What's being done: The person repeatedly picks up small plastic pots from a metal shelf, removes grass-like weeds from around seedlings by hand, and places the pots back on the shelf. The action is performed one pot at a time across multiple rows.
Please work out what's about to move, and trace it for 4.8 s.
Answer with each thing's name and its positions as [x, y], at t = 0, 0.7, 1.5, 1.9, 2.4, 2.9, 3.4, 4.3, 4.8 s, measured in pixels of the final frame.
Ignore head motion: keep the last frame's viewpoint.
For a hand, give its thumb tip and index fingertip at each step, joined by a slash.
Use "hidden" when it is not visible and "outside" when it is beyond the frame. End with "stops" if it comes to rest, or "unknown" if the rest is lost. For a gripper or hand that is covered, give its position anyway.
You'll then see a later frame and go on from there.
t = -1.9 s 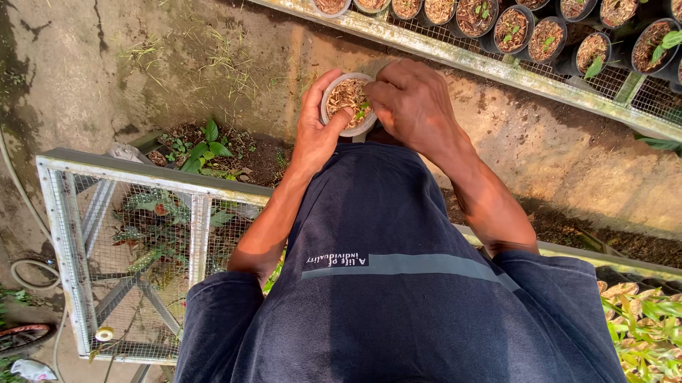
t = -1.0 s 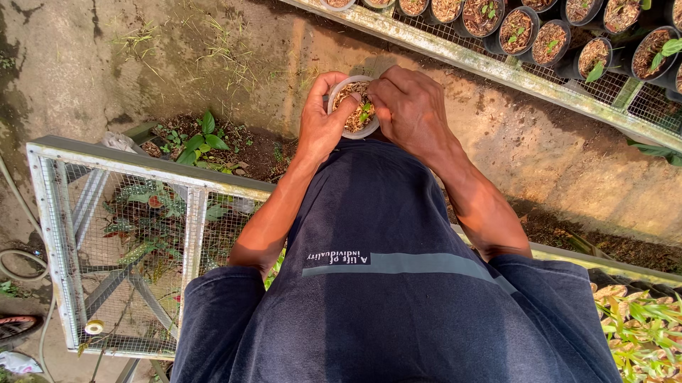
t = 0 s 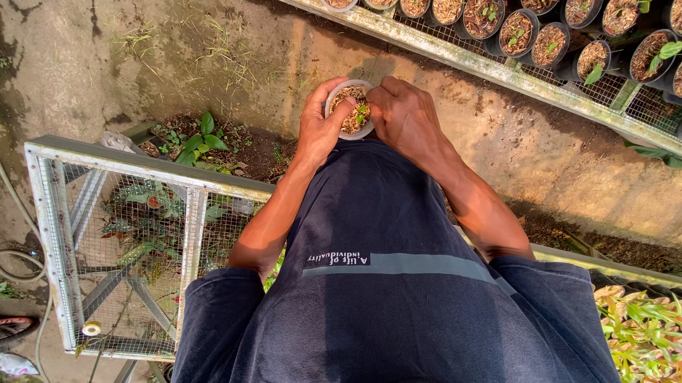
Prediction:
translucent plastic pot with seedling: [352, 110] [337, 102] [320, 97] [315, 91] [333, 80] outside outside stops
left hand: [352, 100]/[348, 81] [335, 92]/[332, 76] [315, 88]/[313, 74] [301, 75]/[311, 64] [324, 63]/[330, 54] [309, 38]/[319, 46] [320, 32]/[328, 35] [324, 23]/[330, 28] [326, 27]/[333, 31]
right hand: [376, 103]/[371, 99] [394, 98]/[394, 98] [377, 81]/[377, 90] [346, 108]/[338, 76] [356, 68]/[349, 64] outside outside unknown

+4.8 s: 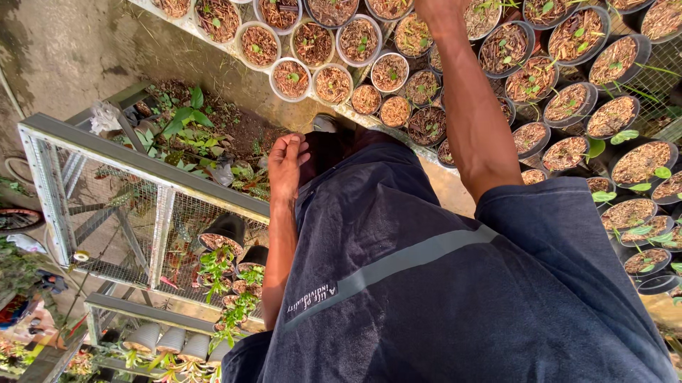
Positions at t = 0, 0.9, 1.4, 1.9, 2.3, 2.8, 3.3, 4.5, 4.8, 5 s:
larger dark plastic pot with seedling: [389, 4] [364, 37] [308, 179] [288, 243] [294, 261] [301, 263] [303, 259] [287, 249] [286, 241] [280, 233]
left hand: [295, 138]/[303, 139] [311, 120]/[295, 97] [309, 197]/[291, 150] [287, 255]/[273, 223] [293, 271]/[280, 242] [299, 271]/[287, 245] [302, 270]/[289, 241] [286, 259]/[264, 232] [285, 253]/[263, 226] [280, 247]/[261, 219]

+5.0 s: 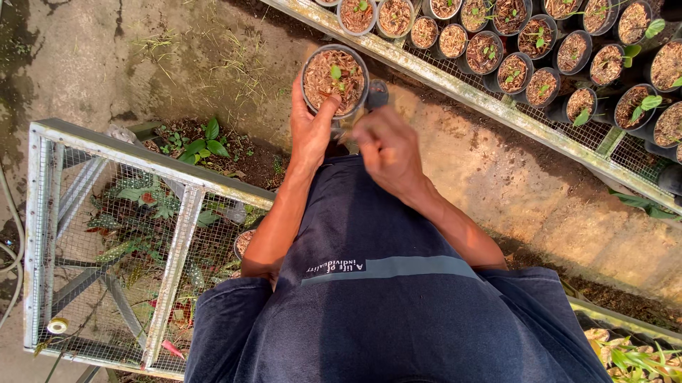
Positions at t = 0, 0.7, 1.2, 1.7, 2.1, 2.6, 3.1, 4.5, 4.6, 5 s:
larger dark plastic pot with seedling: [335, 82] [338, 99] [334, 95] [313, 84] [343, 62] outside outside outside outside hidden
left hand: [336, 98]/[313, 66] [339, 114]/[315, 72] [332, 110]/[309, 71] [313, 97]/[301, 70] [336, 82]/[321, 46] [299, 67]/[304, 74] [329, 45]/[332, 50] [328, 48]/[329, 45] [327, 45]/[330, 43] [324, 28]/[325, 32]
right hand: [354, 132]/[356, 126] [363, 94]/[362, 89] [377, 102]/[375, 105] [365, 88]/[372, 51] [374, 54]/[370, 51] outside outside outside/[465, 1] [451, 29]/[446, 31] [403, 60]/[397, 70]

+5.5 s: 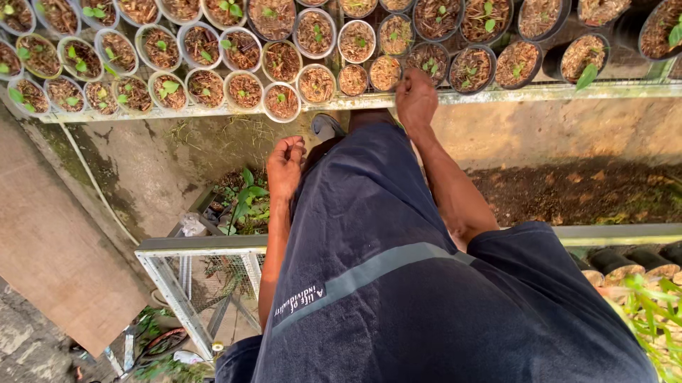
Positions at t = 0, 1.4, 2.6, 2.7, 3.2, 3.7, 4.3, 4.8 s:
small black plastic pot with seedling: [395, 34] [395, 34] [395, 34] [395, 34] [395, 34] [395, 34] [395, 34] [385, 52]
left hand: [299, 139]/[301, 135] [283, 181]/[286, 178] [284, 175]/[286, 171] [285, 174]/[287, 170] [285, 169]/[287, 166] [285, 167]/[287, 164] [285, 162]/[288, 158] [290, 153]/[293, 144]
right hand: [402, 77]/[404, 71] [401, 93]/[388, 84] [392, 71]/[389, 74] [394, 69]/[389, 74] [402, 89]/[400, 93] [400, 72]/[389, 67] [389, 75]/[385, 71] [390, 91]/[383, 89]

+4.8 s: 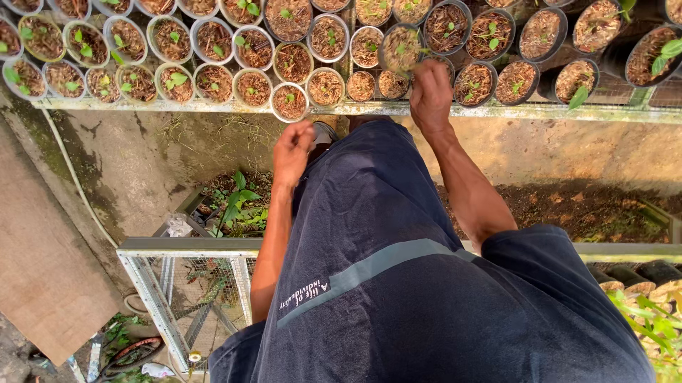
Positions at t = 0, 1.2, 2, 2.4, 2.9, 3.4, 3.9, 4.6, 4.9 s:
small black plastic pot with seedling: [402, 49] [390, 145] [432, 182] [454, 210] [461, 202] [450, 200] [430, 200] [395, 217] [379, 209]
left hand: [311, 129]/[312, 122] [391, 147]/[364, 127] [425, 181]/[421, 156] [448, 199]/[451, 179] [455, 188]/[455, 172] [444, 190]/[442, 173] [422, 192]/[418, 178] [389, 209]/[382, 194] [369, 203]/[364, 189]
right hand: [418, 72]/[413, 68] [371, 247]/[360, 240] [476, 214]/[478, 216] [473, 208]/[463, 213] [476, 194]/[477, 200] [474, 208]/[472, 207] [455, 192]/[455, 195] [399, 217]/[396, 219] [413, 200]/[406, 201]

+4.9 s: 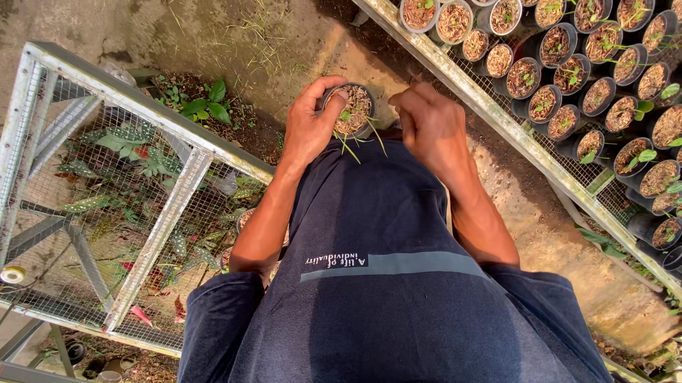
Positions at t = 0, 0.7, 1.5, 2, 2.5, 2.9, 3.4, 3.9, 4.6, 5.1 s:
small black plastic pot with seedling: [348, 110] [353, 106] [346, 81] [346, 81] [321, 79] [311, 84] [307, 82] [307, 75] [311, 81] [307, 77]
left hand: [344, 94]/[345, 81] [348, 90]/[348, 76] [332, 71]/[328, 58] [333, 71]/[329, 58] [306, 70]/[303, 58] [298, 74]/[293, 59] [288, 75]/[286, 61] [283, 74]/[284, 61] [289, 76]/[285, 59] [283, 75]/[279, 57]
right hand: [398, 105]/[392, 99] [374, 100]/[374, 96] [367, 113]/[370, 98] [367, 97]/[367, 95] [354, 121]/[355, 110] [328, 114]/[323, 102] [330, 99]/[332, 101] [313, 124]/[316, 102] [319, 107]/[320, 108] [329, 113]/[331, 114]

